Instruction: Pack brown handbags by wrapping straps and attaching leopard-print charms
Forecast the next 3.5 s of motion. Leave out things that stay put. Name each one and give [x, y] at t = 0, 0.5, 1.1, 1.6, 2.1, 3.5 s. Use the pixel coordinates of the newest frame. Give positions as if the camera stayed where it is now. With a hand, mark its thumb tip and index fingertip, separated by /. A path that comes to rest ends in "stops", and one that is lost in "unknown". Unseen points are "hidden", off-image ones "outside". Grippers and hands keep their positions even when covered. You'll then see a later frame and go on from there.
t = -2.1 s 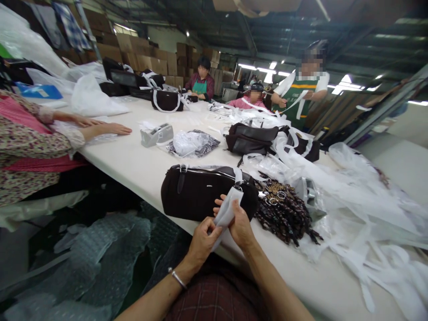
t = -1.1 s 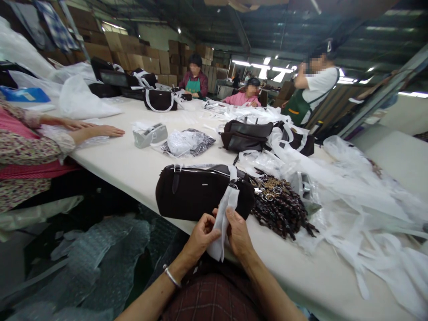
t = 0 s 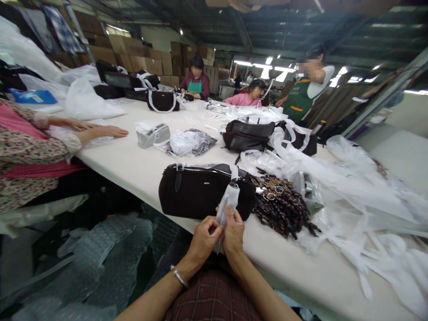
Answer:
piece of clear tape: hidden hidden hidden hidden [321, 216] [232, 222]
left hand: [221, 226]/[219, 232] [222, 223]/[219, 218] stops
right hand: [229, 206]/[223, 206] [225, 202]/[221, 201] [324, 195]/[323, 201] [323, 190]/[320, 195] [318, 213]/[318, 218] [235, 217]/[236, 224]

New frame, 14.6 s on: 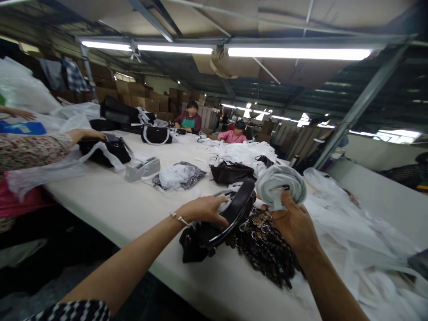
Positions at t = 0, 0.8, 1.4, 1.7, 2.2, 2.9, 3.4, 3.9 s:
dark brown handbag: [217, 225] [206, 221] [204, 218] [206, 212] [204, 214] [215, 233] [212, 223] [216, 228]
coiled strap in white wrapping: [281, 187] [224, 203] hidden hidden hidden hidden hidden hidden
left hand: [226, 225]/[229, 202] [209, 199]/[211, 186] [197, 193]/[203, 183] [198, 193]/[205, 188] [187, 182]/[186, 176] [204, 222]/[206, 204] [183, 188]/[190, 183] [190, 238]/[193, 222]
right hand: [284, 189]/[278, 186] [228, 211]/[224, 198] [228, 205]/[221, 192] [234, 203]/[232, 200] [233, 191]/[232, 185] [226, 217]/[230, 208] [235, 193]/[238, 180] [236, 213]/[240, 201]

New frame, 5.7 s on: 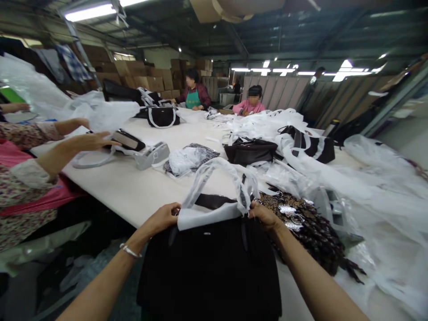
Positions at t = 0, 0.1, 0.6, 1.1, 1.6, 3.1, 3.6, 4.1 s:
dark brown handbag: [209, 263] [210, 265] [212, 261] [212, 214] [211, 214] [159, 140] stops
dark brown handbag: [250, 152] [250, 152] [250, 152] [250, 152] [250, 152] [250, 152] [251, 146] [252, 140]
left hand: [185, 218]/[183, 209] [184, 218]/[182, 214] [179, 206]/[170, 208] [172, 209]/[179, 203] [169, 207]/[175, 198] [207, 127]/[199, 126] [240, 142]/[241, 141] [207, 141]/[216, 140]
right hand: [246, 219]/[235, 203] [245, 218]/[234, 202] [254, 214]/[242, 198] [257, 209]/[253, 196] [255, 205]/[250, 188] unknown

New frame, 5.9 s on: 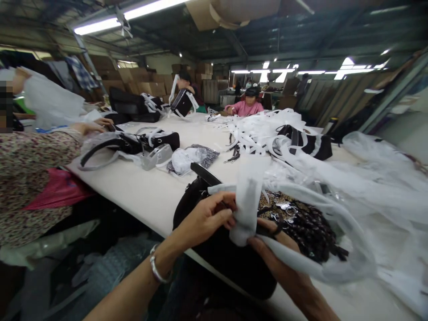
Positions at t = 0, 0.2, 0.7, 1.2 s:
left hand: [232, 214]/[237, 205] [226, 217]/[231, 207] [210, 218]/[216, 204] [193, 270]/[205, 272]
right hand: [254, 237]/[250, 222] [269, 221]/[262, 216] [266, 228]/[264, 220] [274, 230]/[277, 219]

